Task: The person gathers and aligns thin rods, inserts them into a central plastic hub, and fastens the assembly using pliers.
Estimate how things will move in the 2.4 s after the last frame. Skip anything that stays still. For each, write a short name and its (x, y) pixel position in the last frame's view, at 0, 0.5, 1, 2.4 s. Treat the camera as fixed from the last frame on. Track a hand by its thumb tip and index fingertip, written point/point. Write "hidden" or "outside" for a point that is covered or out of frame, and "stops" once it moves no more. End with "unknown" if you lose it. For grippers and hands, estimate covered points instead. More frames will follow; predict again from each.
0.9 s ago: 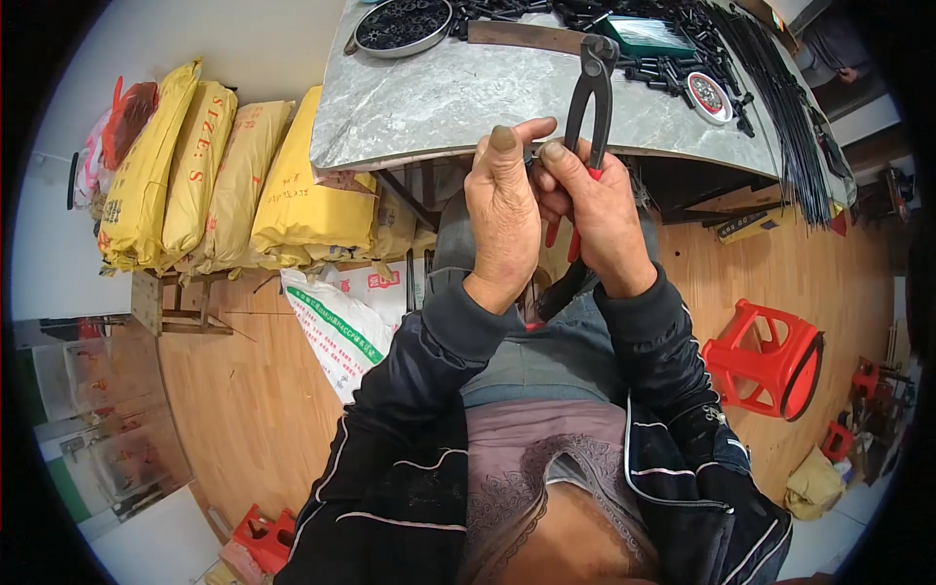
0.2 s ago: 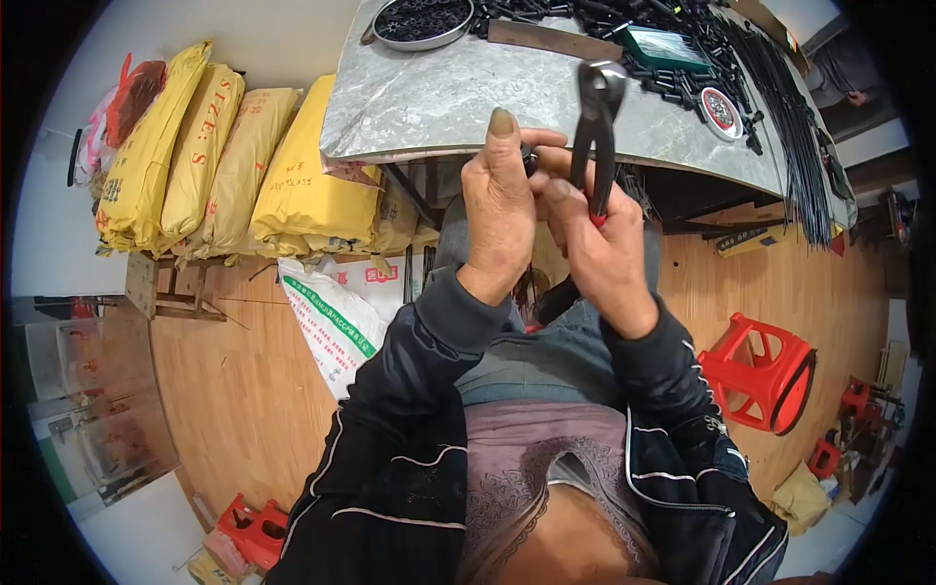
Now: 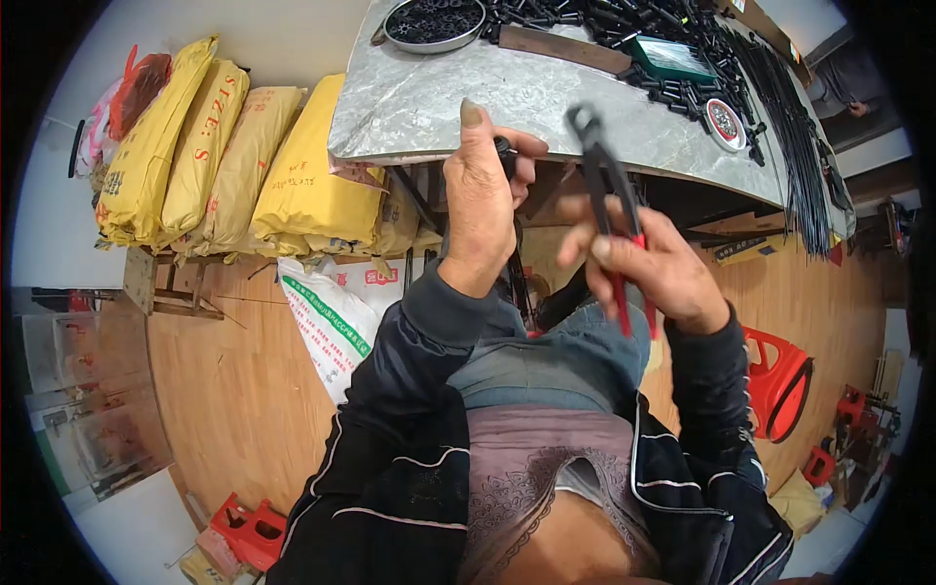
red-handled pliers: (614, 216) (622, 267) (635, 260) (590, 102)
black rod bundle with plastic hub: (506, 158) (539, 173) (536, 175) (372, 232)
left hand: (465, 108)/(541, 154) (510, 120)/(569, 186) (508, 122)/(559, 183) (381, 236)/(380, 238)
right hand: (596, 247)/(566, 208) (616, 290)/(581, 281) (619, 277)/(605, 271) (593, 107)/(599, 79)

